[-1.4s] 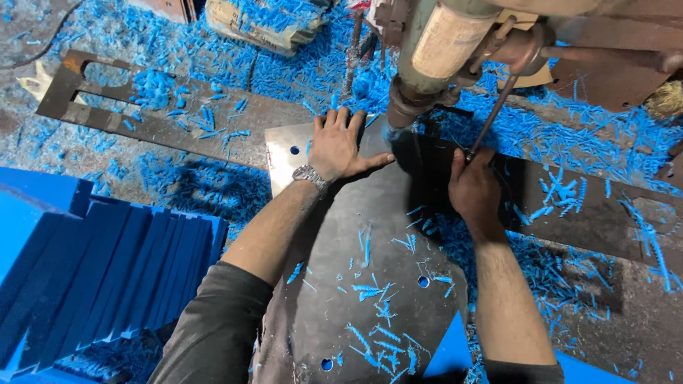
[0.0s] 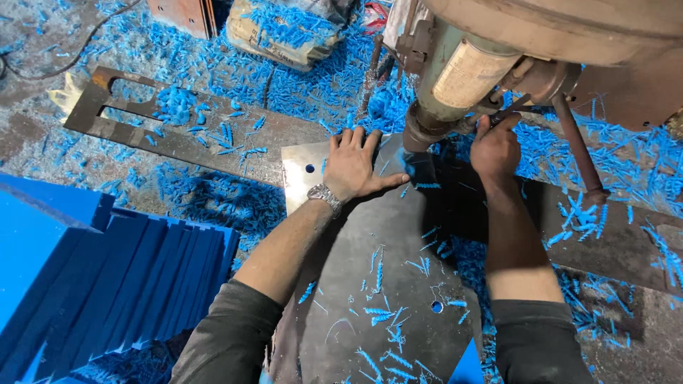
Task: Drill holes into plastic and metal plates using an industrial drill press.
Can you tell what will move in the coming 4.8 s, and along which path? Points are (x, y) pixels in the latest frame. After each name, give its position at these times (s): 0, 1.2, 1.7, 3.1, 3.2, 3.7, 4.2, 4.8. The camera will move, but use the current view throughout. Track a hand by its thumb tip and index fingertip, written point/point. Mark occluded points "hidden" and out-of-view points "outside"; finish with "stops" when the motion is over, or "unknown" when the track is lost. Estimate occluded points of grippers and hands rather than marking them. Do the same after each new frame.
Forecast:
dark metal template plate: (379, 272) (384, 267) (385, 266) (365, 301) (361, 304) (352, 346) (360, 377) (358, 377)
blue plastic sheet: (467, 366) (474, 350) (476, 349) (475, 381) (479, 377) (478, 324) (491, 346) (493, 350)
drill press feed handle: (534, 98) (543, 118) (540, 119) (515, 159) stops
left hand: (406, 181)/(377, 135) (410, 184)/(380, 139) (411, 183)/(381, 138) (363, 199)/(316, 166) (352, 203)/(305, 173) (262, 288)/(221, 289) (259, 340)/(223, 334) (240, 336)/(220, 340)
right hand: (481, 120)/(516, 118) (530, 87)/(534, 74) (502, 87)/(505, 92) (482, 379)/(482, 376) (494, 363)/(492, 360) (485, 302)/(488, 303) (510, 379)/outside outside

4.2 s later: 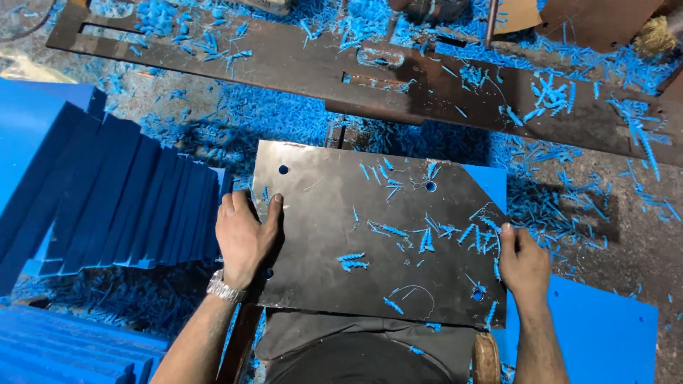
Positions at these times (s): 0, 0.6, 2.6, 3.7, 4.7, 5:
dark metal template plate: (374, 235) (370, 238) outside (555, 190) (597, 170) (597, 170)
blue plastic sheet: (489, 183) (485, 195) (347, 234) (337, 230) (344, 245) (384, 211)
left hand: (281, 199)/(247, 199) (264, 196)/(244, 211) (418, 207)/(413, 185) (475, 217)/(472, 193) (238, 183)/(230, 189) (227, 160)/(232, 162)
right hand: (506, 228)/(509, 249) (498, 245)/(491, 253) outside (623, 159)/(617, 169) (516, 217)/(497, 226) (608, 220)/(572, 233)

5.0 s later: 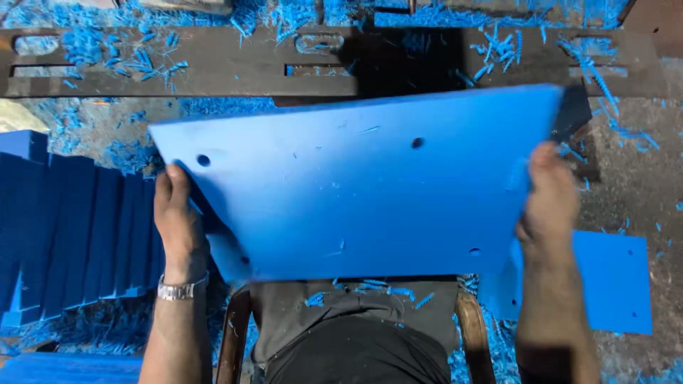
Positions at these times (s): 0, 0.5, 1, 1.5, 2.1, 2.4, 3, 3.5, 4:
blue plastic sheet: (363, 190) (627, 230) outside outside outside (675, 232) (605, 237) stops
left hand: (173, 166)/(183, 168) (361, 98)/(356, 88) (528, 202)/(508, 199) (570, 213)/(541, 214) (573, 208)/(545, 212) (579, 211)/(555, 214) (594, 204)/(573, 207) (462, 150)/(454, 161) (41, 241)/outside

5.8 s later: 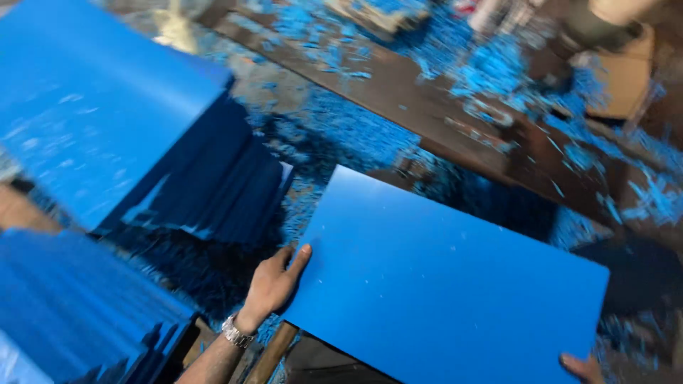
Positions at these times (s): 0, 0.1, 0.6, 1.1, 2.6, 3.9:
dark metal template plate: (635, 272) (635, 272) (635, 272) (633, 287) (559, 350) outside
blue plastic sheet: (443, 286) (440, 296) (395, 269) (397, 245) stops
left hand: (306, 250)/(298, 266) (317, 249)/(306, 252) (336, 231)/(314, 206) (543, 329)/(534, 311) outside (550, 261)/(539, 281)

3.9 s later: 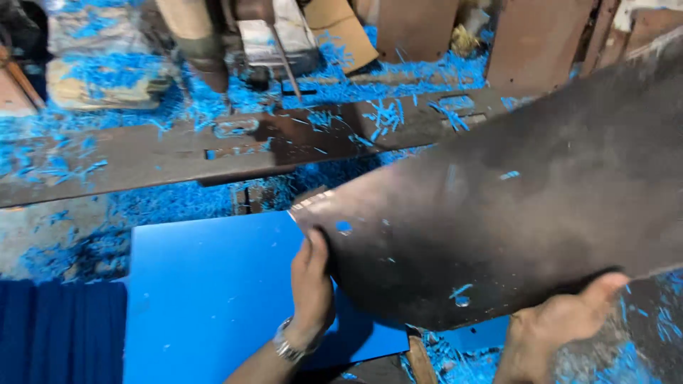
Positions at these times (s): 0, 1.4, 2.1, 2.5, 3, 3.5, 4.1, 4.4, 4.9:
dark metal template plate: (496, 208) (307, 319) (317, 295) (329, 291) (325, 295) (323, 294) (296, 315) (293, 319) (286, 327)
blue plastic sheet: (224, 299) (224, 299) (224, 299) outside outside outside outside outside outside
left hand: (315, 236)/(328, 252) (94, 282)/(126, 292) (137, 291)/(140, 277) (148, 286)/(152, 273) (150, 277)/(150, 266) (149, 299)/(143, 273) (110, 325)/(137, 274) (124, 316)/(132, 271) (118, 313)/(146, 267)
right hand: (617, 285)/(602, 257) (457, 294)/(444, 282) (438, 276)/(432, 276) (453, 271)/(447, 257) (442, 273)/(437, 258) (444, 276)/(439, 265) (417, 297)/(413, 252) (412, 306)/(403, 253) (412, 314)/(397, 259)

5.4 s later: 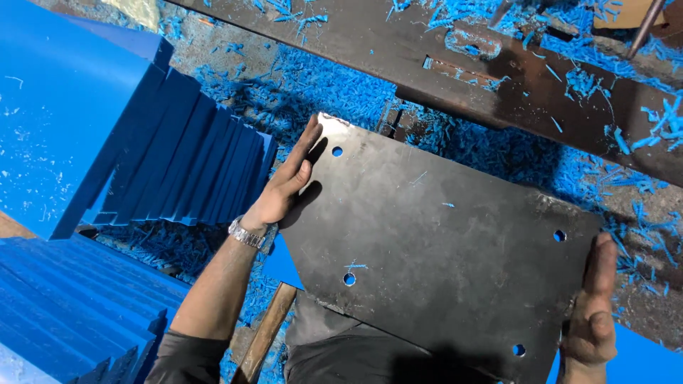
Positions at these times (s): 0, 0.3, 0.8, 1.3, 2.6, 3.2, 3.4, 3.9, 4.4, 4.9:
dark metal template plate: (435, 245) (443, 233) (434, 208) (448, 216) (424, 204) (410, 207) (409, 206) (424, 219) (434, 196) (413, 192)
blue plastic sheet: (280, 265) (287, 250) (291, 248) (293, 251) (286, 250) (276, 241) (278, 238) (284, 251) (293, 245) (290, 256)
left hand: (310, 154)/(321, 120) (312, 165)/(306, 130) (307, 164)/(300, 127) (313, 167)/(304, 126) (296, 153)/(288, 118) (309, 99)/(298, 107) (314, 96)/(297, 110) (298, 146)/(288, 174) (301, 166)/(277, 173) (289, 181)/(260, 169)
right hand: (601, 301)/(598, 238) (569, 287)/(588, 251) (575, 245)/(585, 209) (590, 265)/(599, 220) (632, 249)/(590, 201) (573, 147)/(572, 169) (570, 146)/(573, 174) (548, 268)/(542, 276) (553, 248)/(554, 269) (537, 233)/(535, 248)

